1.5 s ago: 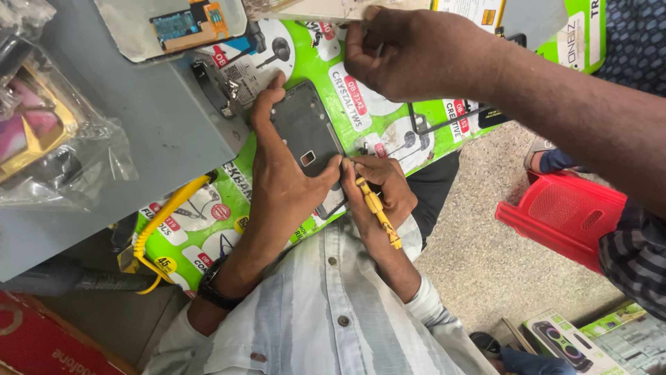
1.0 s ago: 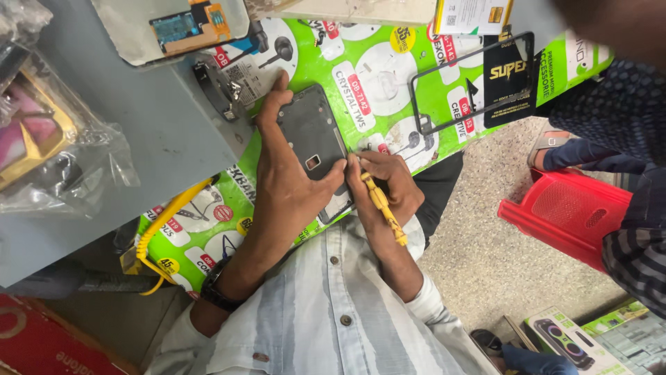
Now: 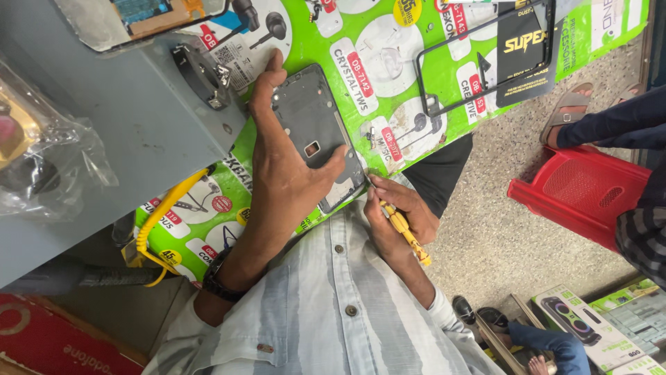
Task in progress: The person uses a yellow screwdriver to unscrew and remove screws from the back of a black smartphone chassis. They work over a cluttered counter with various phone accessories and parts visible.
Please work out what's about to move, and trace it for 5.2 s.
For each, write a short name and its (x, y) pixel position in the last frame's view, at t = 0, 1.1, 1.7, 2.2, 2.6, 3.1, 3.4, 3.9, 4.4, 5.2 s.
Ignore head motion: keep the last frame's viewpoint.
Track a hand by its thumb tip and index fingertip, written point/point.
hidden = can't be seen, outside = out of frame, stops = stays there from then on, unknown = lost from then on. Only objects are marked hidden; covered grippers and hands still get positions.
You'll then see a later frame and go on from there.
black smartphone chassis: (316, 135) (309, 134) (306, 136) (307, 141) (307, 142) (309, 143) (323, 149) (369, 169) (390, 210) (400, 202)
yellow screwdriver: (403, 229) (389, 213) (388, 217) (392, 220) (389, 212) (408, 214) (422, 228) (494, 244) (527, 308) (540, 260)
left hand: (343, 146)/(279, 77) (336, 146)/(272, 73) (333, 144)/(268, 73) (335, 150)/(272, 79) (336, 152)/(272, 81) (335, 152)/(271, 80) (358, 166)/(261, 88) (378, 213)/(293, 99) (382, 245)/(296, 150) (394, 212)/(331, 177)
right hand: (372, 189)/(381, 189) (357, 173)/(366, 171) (358, 174)/(368, 176) (359, 175)/(368, 175) (356, 167)/(365, 169) (371, 169)/(383, 170) (398, 184)/(396, 168) (453, 226)/(436, 198) (476, 279)/(456, 238) (527, 231)/(478, 223)

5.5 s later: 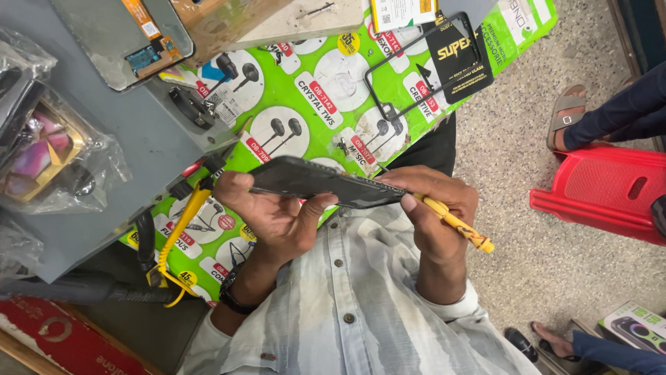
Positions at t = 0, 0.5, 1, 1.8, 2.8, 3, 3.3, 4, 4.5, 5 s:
black smartphone chassis: (323, 182) (332, 194) (327, 186) (287, 163) (280, 167) (280, 165) (289, 171) stops
yellow screwdriver: (447, 217) (449, 214) (443, 218) (455, 198) (374, 226) (369, 224) (366, 212) (377, 232) (371, 228) (370, 225)
left hand: (328, 191)/(256, 167) (332, 199)/(270, 192) (329, 196)/(264, 180) (306, 168)/(230, 115) (301, 171)/(224, 127) (300, 170)/(226, 129) (309, 177)/(246, 125) (311, 176)/(248, 127) (310, 175)/(247, 130) (311, 178)/(252, 126)
right hand: (407, 207)/(390, 184) (396, 201)/(394, 191) (398, 198)/(394, 189) (428, 182)/(419, 163) (347, 201)/(355, 201) (340, 198)/(348, 197) (338, 190)/(345, 186) (349, 207)/(359, 204) (341, 205)/(350, 200) (342, 204)/(348, 197)

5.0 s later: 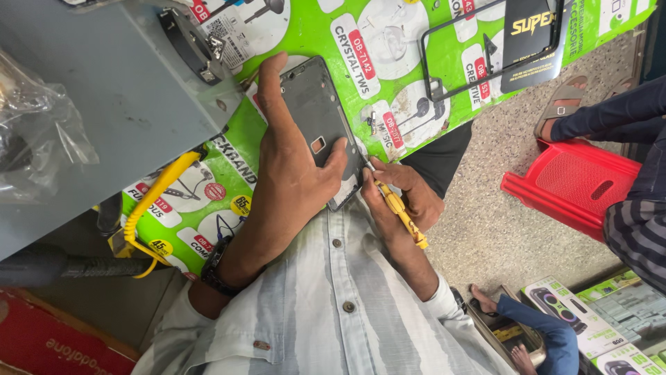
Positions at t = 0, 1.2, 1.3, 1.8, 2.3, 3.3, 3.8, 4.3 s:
yellow screwdriver: (399, 210) (387, 208) (385, 205) (386, 211) (388, 208) (388, 197) stops
left hand: (341, 142)/(281, 55) (340, 137)/(277, 67) (339, 141)/(282, 63) (341, 137)/(281, 67) (338, 134)/(278, 65) (340, 133)/(279, 58) (335, 132)/(273, 57) (342, 136)/(270, 45)
right hand: (366, 178)/(378, 172) (357, 170)/(368, 165) (354, 169)/(370, 165) (357, 172)/(372, 171) (356, 167)/(371, 165) (355, 157)/(367, 155) (357, 161)/(373, 161) (359, 159)/(374, 158)

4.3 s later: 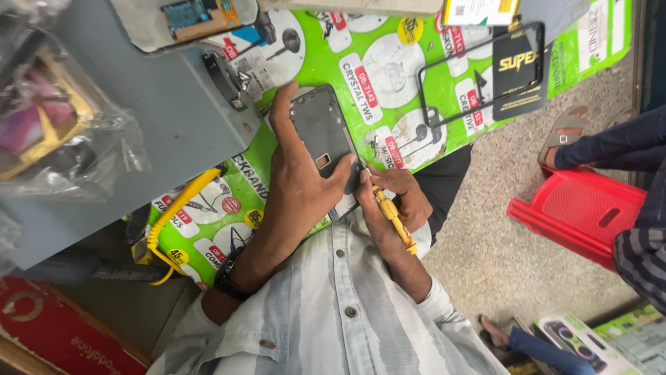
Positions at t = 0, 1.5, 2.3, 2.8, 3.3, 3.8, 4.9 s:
black smartphone chassis: (327, 149) (316, 94) (316, 86) (318, 82) (320, 83) (317, 83) (350, 116)
yellow screwdriver: (392, 216) (403, 157) (402, 149) (401, 150) (400, 154) (399, 153) (424, 156)
left hand: (349, 157)/(291, 84) (333, 94)/(259, 12) (332, 89)/(264, 8) (333, 87)/(268, 20) (334, 88)/(270, 19) (333, 88)/(269, 16) (341, 107)/(315, 78)
right hand: (364, 179)/(377, 177) (361, 121)/(379, 121) (359, 114)/(374, 111) (362, 112)/(379, 114) (360, 112)/(378, 111) (359, 111)/(377, 113) (394, 111)/(413, 104)

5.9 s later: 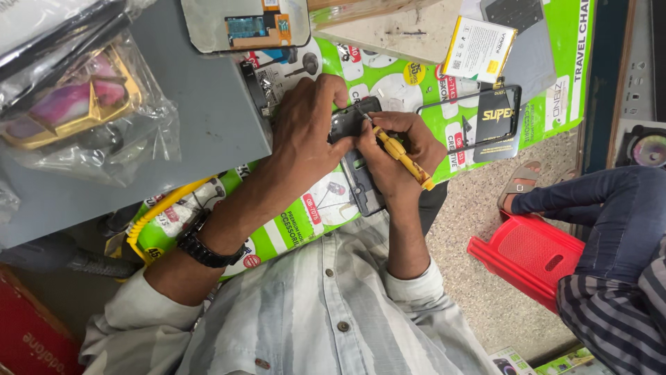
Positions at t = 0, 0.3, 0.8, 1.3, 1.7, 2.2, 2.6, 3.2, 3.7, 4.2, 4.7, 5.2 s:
left hand: (349, 138)/(342, 98) (351, 134)/(342, 97) (353, 129)/(339, 92) (351, 128)/(339, 94) (350, 129)/(339, 100) (358, 128)/(339, 101) (353, 127)/(339, 101) (353, 126)/(339, 99) (353, 126)/(339, 101) (352, 127)/(338, 99) (346, 130)/(334, 98) (345, 132)/(331, 98)

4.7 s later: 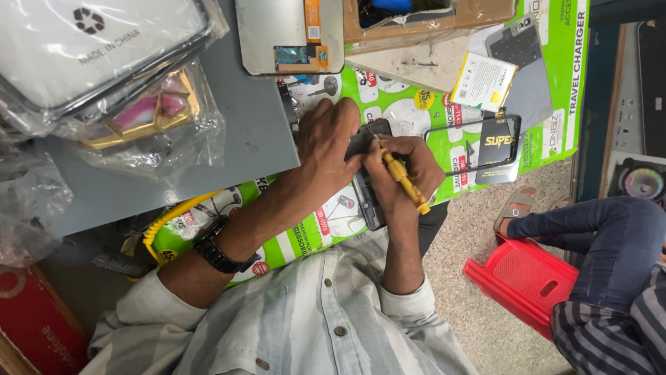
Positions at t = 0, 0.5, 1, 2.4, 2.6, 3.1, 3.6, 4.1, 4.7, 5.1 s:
yellow screwdriver: (403, 179) (402, 180) (392, 185) (398, 180) (403, 180) (403, 182) (398, 181) (400, 181) (401, 179) (416, 172)
right hand: (373, 143)/(387, 145) (373, 146)/(387, 148) (364, 149)/(379, 150) (369, 146)/(384, 148) (374, 143)/(387, 146) (373, 143)/(389, 147) (370, 146)/(385, 149) (371, 143)/(386, 148) (373, 142)/(389, 147) (386, 138)/(398, 143)

